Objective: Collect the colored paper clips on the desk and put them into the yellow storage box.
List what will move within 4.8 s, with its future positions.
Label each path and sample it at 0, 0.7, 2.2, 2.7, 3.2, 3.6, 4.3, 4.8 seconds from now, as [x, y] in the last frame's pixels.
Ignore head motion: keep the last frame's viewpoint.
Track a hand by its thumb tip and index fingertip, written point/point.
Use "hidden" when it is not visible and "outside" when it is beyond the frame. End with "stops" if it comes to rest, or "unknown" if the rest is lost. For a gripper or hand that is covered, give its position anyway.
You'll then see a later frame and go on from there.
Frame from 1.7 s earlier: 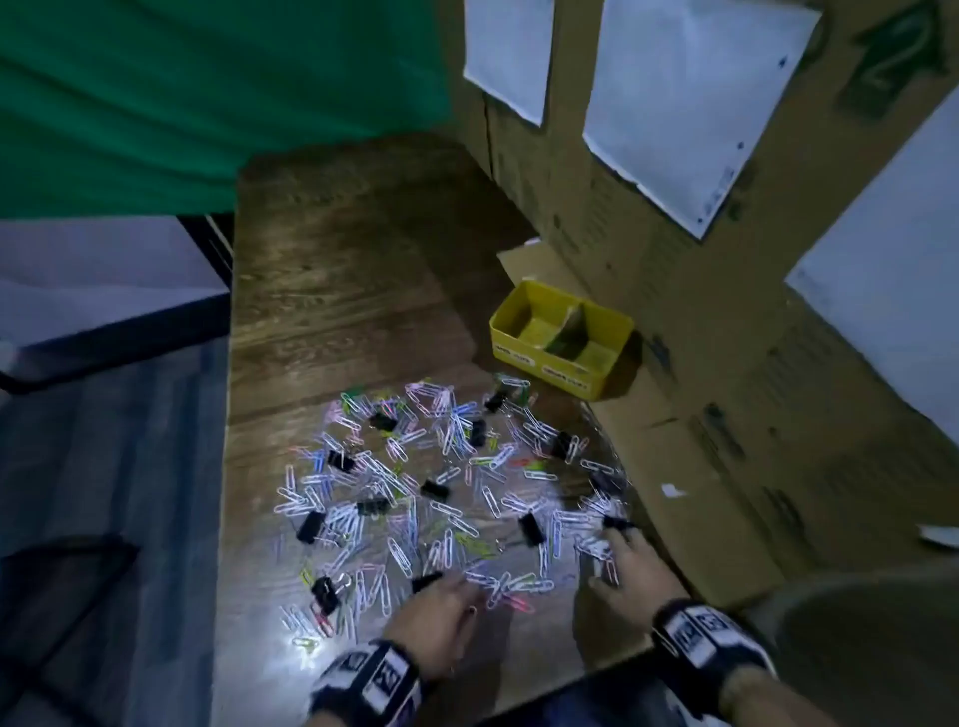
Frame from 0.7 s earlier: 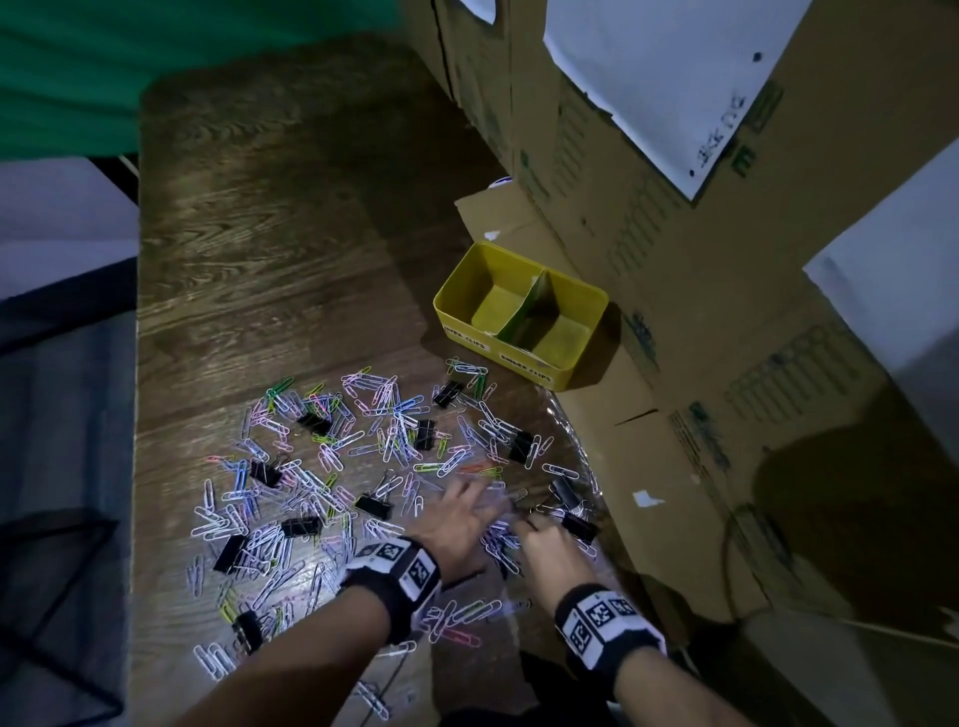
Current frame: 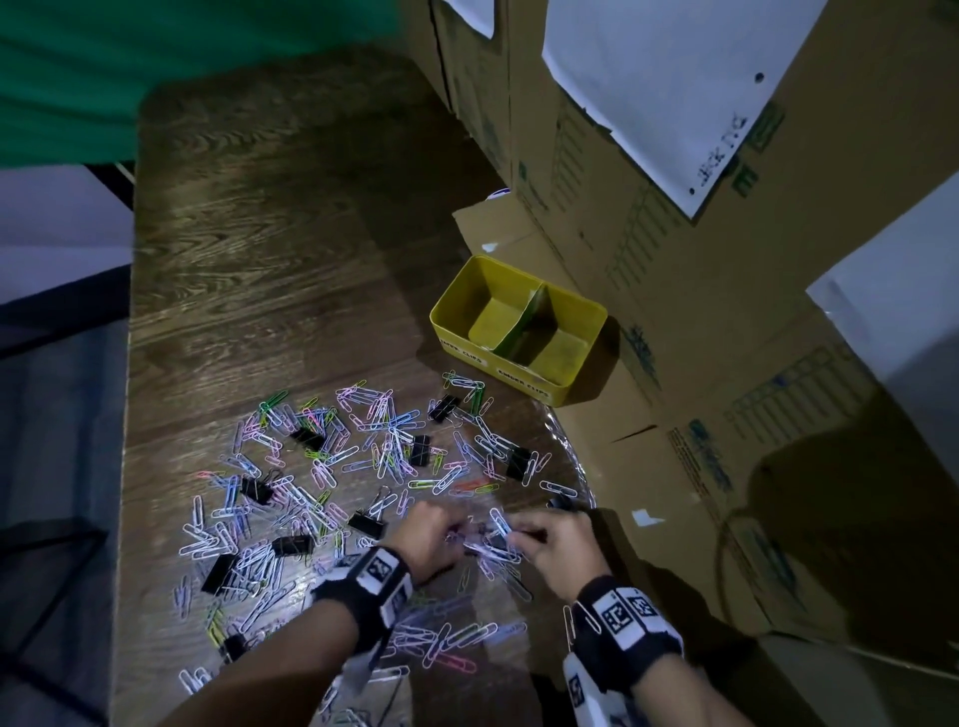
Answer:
black binder clip: [562, 502] hidden [559, 503] [614, 470] stops
black binder clip: [579, 551] [579, 551] [579, 551] [579, 551] [604, 504] [614, 483] stops
black binder clip: [517, 463] [517, 463] [483, 499] [459, 494] [435, 489] stops
bunch of colored paper clips: [502, 532] [520, 330] [487, 333] stops
bunch of colored paper clips: [470, 541] [481, 298] hidden hidden hidden hidden hidden hidden
bunch of colored paper clips: hidden hidden hidden hidden [555, 530] [560, 526] [544, 548] [518, 542]
left hand: [456, 537]/[466, 537] [467, 308]/[471, 299] [490, 483]/[500, 478] [491, 458]/[511, 442] [528, 545]/[548, 507] [549, 562]/[577, 529] [533, 561]/[544, 506] [501, 547]/[515, 537]
right hand: [504, 540]/[501, 518] [523, 338]/[530, 316] [547, 518]/[554, 497] [597, 482]/[610, 450] [617, 508]/[607, 504] [614, 489]/[618, 482] [531, 591]/[560, 520] [529, 548]/[522, 530]

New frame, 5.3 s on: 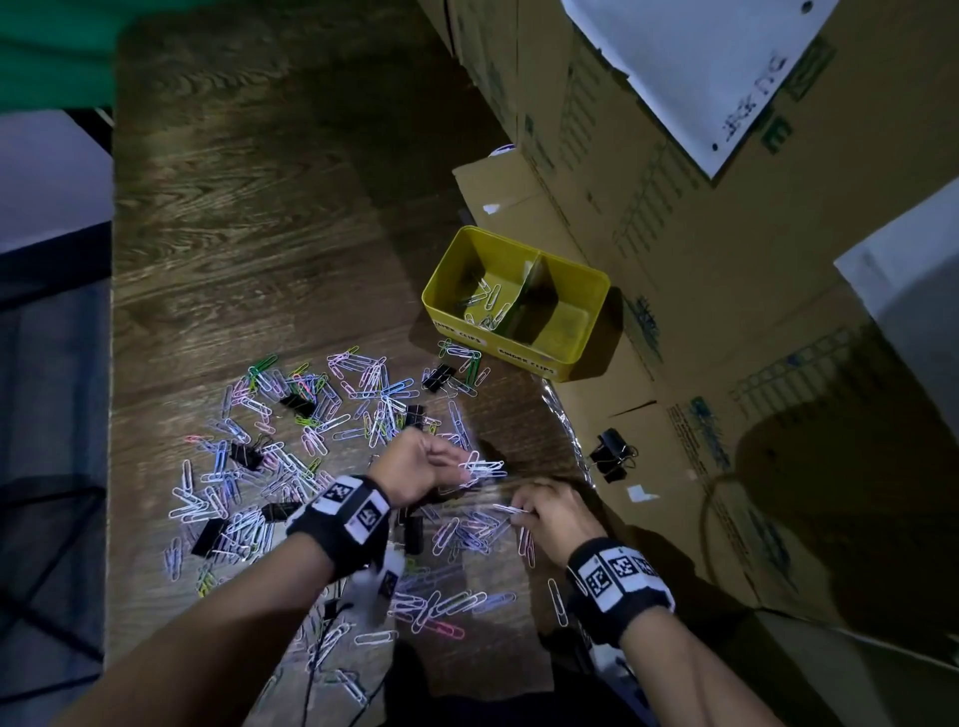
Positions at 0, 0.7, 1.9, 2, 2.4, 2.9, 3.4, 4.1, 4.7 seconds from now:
black binder clip: [427, 460] [427, 460] hidden hidden [393, 423] stops
black binder clip: [437, 378] hidden [458, 429] [440, 426] [392, 396] stops
black binder clip: [414, 418] hidden [412, 412] [413, 410] [387, 422] [355, 436] stops
bunch of colored paper clips: [509, 513] [507, 296] hidden hidden hidden hidden hidden hidden hidden
bunch of colored paper clips: hidden hidden hidden hidden hidden hidden [494, 526] [477, 512] [439, 448]
bunch of colored paper clips: hidden hidden hidden hidden hidden hidden hidden [502, 515] [500, 475]
left hand: [472, 478]/[472, 465] [480, 289]/[490, 277] [438, 435]/[442, 434] [427, 441]/[434, 434] [379, 430]/[390, 419] [491, 481]/[499, 434] [501, 565]/[504, 502] [470, 511]/[487, 485] [433, 458]/[444, 443]
right hand: [518, 514]/[513, 508] [505, 311]/[508, 295] [467, 425]/[436, 374] [461, 428]/[442, 384] [452, 434]/[452, 382] [517, 538]/[537, 527] [509, 534]/[533, 520] [500, 519]/[491, 492] [500, 489]/[500, 466]

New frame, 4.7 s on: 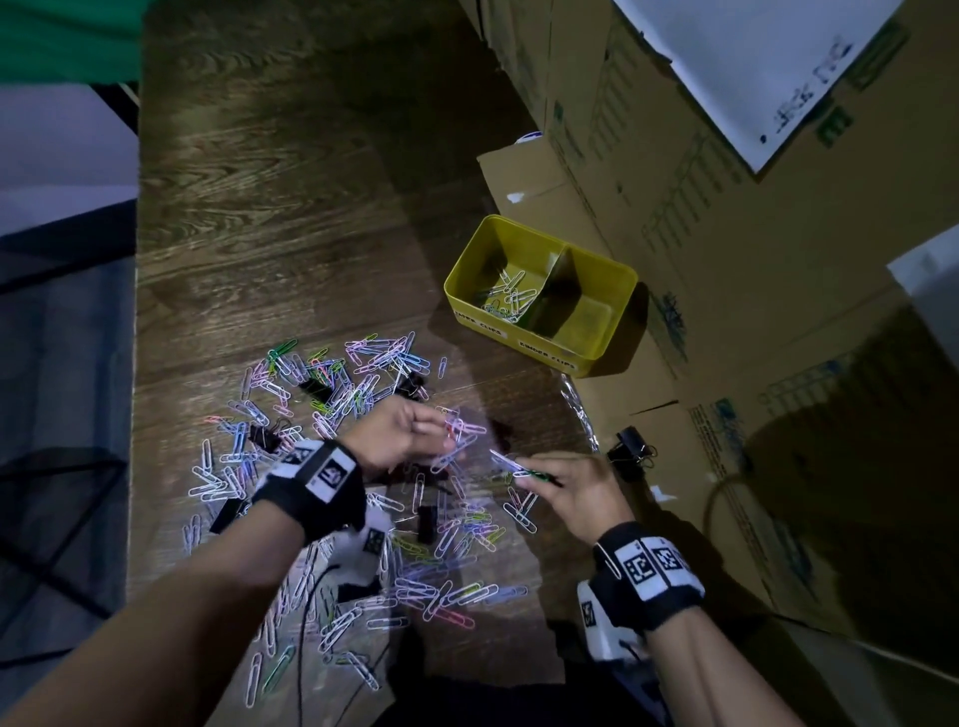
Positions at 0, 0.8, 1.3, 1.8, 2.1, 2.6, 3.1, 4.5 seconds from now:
bunch of colored paper clips: [457, 439] [498, 280] hidden hidden hidden hidden hidden hidden
bunch of colored paper clips: [517, 469] [530, 254] [492, 296] hidden hidden hidden hidden hidden
bunch of colored paper clips: hidden hidden hidden [463, 518] [449, 536] [483, 539] [482, 543] [514, 285]
left hand: [451, 449]/[462, 434] [486, 267]/[501, 255] [469, 416]/[465, 378] [446, 540]/[461, 504] [424, 541]/[424, 530] [477, 581]/[478, 502] [474, 549]/[478, 521] [501, 279]/[503, 271]
right hand: [517, 483]/[517, 460] [517, 267]/[526, 249] [481, 296]/[473, 279] [473, 513]/[472, 443] [437, 500]/[427, 443] [489, 556]/[519, 462] [511, 550]/[495, 518] [525, 298]/[540, 269]

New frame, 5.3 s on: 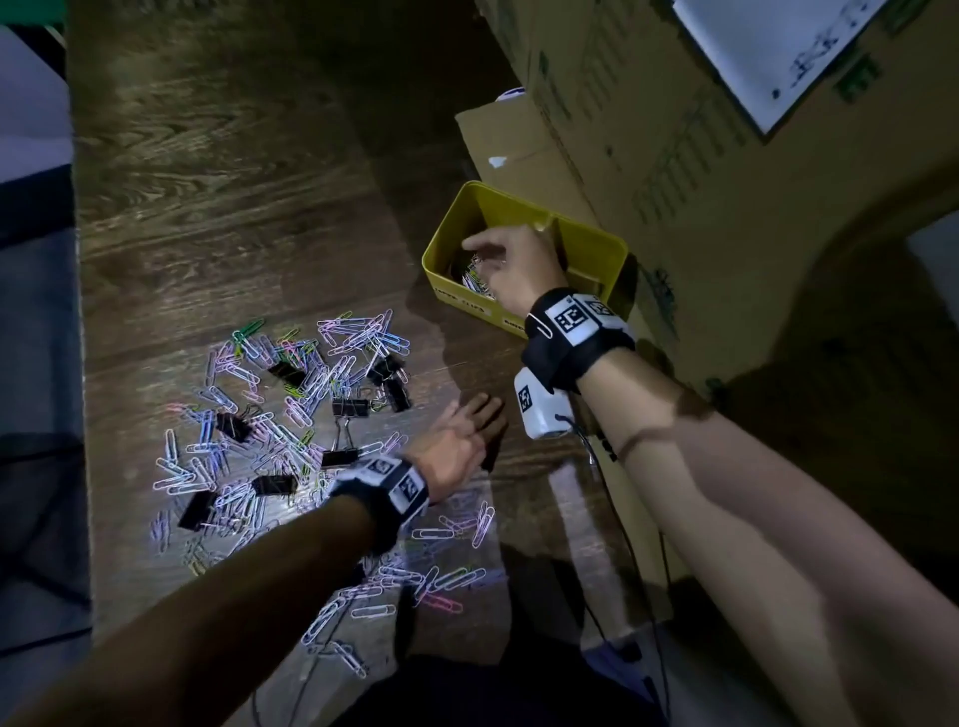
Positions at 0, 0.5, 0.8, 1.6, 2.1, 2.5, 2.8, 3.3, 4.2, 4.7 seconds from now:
bunch of colored paper clips: hidden hidden [406, 580] [442, 548] [438, 534] [428, 498] [414, 440] [482, 252] hidden hidden
bunch of colored paper clips: hidden hidden hidden hidden [466, 524] [482, 493] [500, 449] [538, 243] hidden hidden
left hand: [482, 447]/[502, 414] [408, 606]/[420, 602] [372, 679]/[360, 675] [439, 566]/[450, 526] [436, 536]/[436, 527] [420, 506]/[420, 501] [407, 450]/[408, 438] [475, 236]/[475, 232] [411, 554]/[430, 501] [439, 551]/[448, 490]
right hand: [478, 264]/[463, 241] [468, 547]/[477, 537] [459, 644]/[465, 633] [463, 563]/[462, 519] [468, 537]/[467, 523] [476, 511]/[485, 487] [490, 457]/[497, 437] [523, 249]/[536, 227] [451, 444]/[453, 411] [454, 559]/[457, 502]

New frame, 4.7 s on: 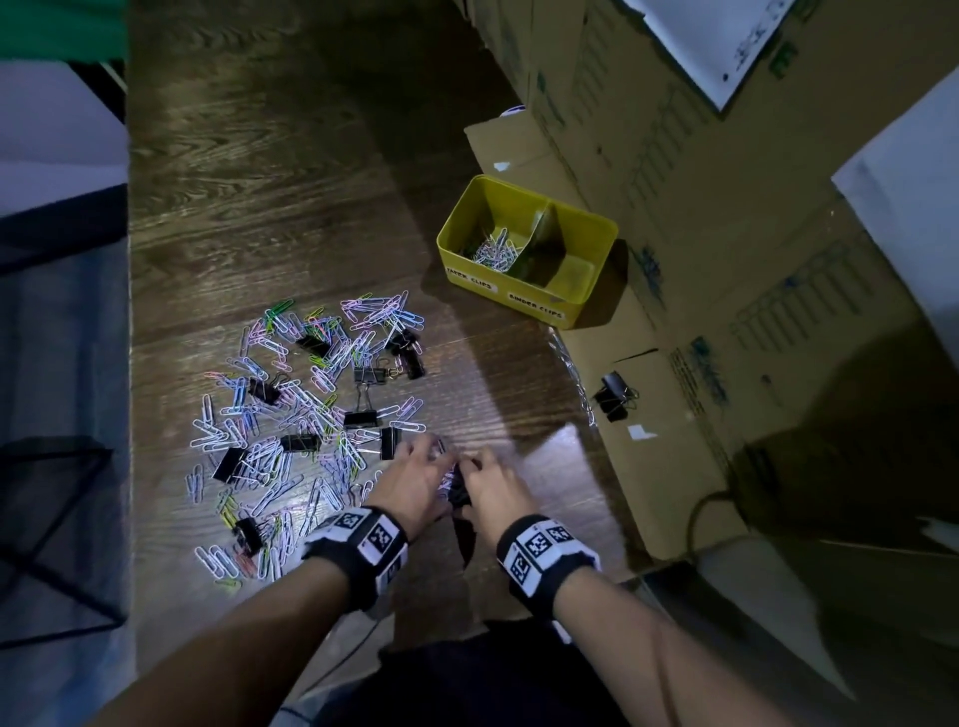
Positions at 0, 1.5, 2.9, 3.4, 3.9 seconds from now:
bunch of colored paper clips: [448, 477] [418, 265] hidden hidden hidden
left hand: [451, 503]/[459, 448] [426, 273]/[431, 273] [438, 459]/[459, 454] [440, 510]/[441, 474] [432, 492]/[446, 467]
right hand: [465, 509]/[467, 459] [516, 310]/[515, 308] [460, 384]/[453, 376] [472, 494]/[453, 454] [484, 488]/[466, 467]

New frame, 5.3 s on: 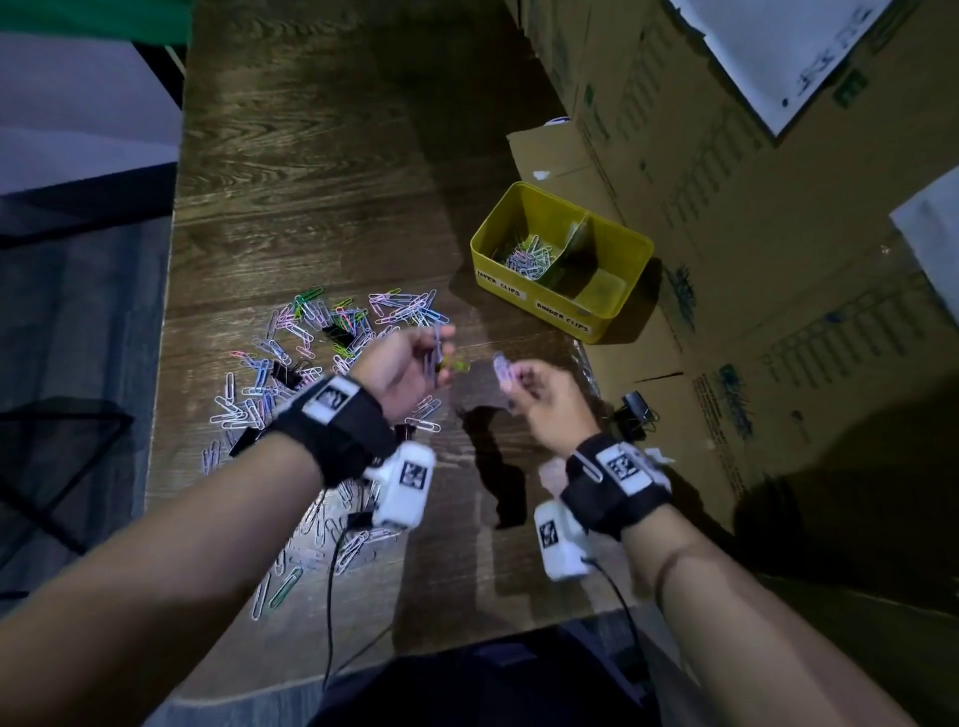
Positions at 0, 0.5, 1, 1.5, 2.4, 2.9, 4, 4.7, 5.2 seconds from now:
black binder clip: [256, 512] [256, 512] [256, 512] [254, 515] [207, 441] [207, 441] [207, 441] hidden hidden
black binder clip: [365, 517] [365, 517] [365, 517] [360, 519] [466, 406] stops
bunch of colored paper clips: [503, 373] [531, 249] hidden hidden hidden hidden hidden hidden hidden
bunch of colored paper clips: hidden hidden hidden [330, 530] [330, 530] [364, 521] [356, 503] [453, 269] hidden
bunch of colored paper clips: hidden hidden hidden hidden [351, 537] [345, 531] [360, 500] [500, 307] [542, 191]
left hand: [432, 345]/[456, 335] [516, 212]/[515, 218] [402, 359]/[411, 352] [264, 541]/[263, 493] [207, 506]/[191, 482] [307, 561]/[310, 513] [297, 528]/[311, 515] [421, 272]/[430, 257] [511, 256]/[511, 255]
right hand: [502, 387]/[498, 383] [531, 228]/[536, 229] [459, 285]/[454, 278] [354, 529]/[345, 510] [441, 420]/[459, 388] [322, 568]/[355, 485] [359, 516]/[371, 492] [497, 327]/[507, 301] [535, 201]/[548, 187]

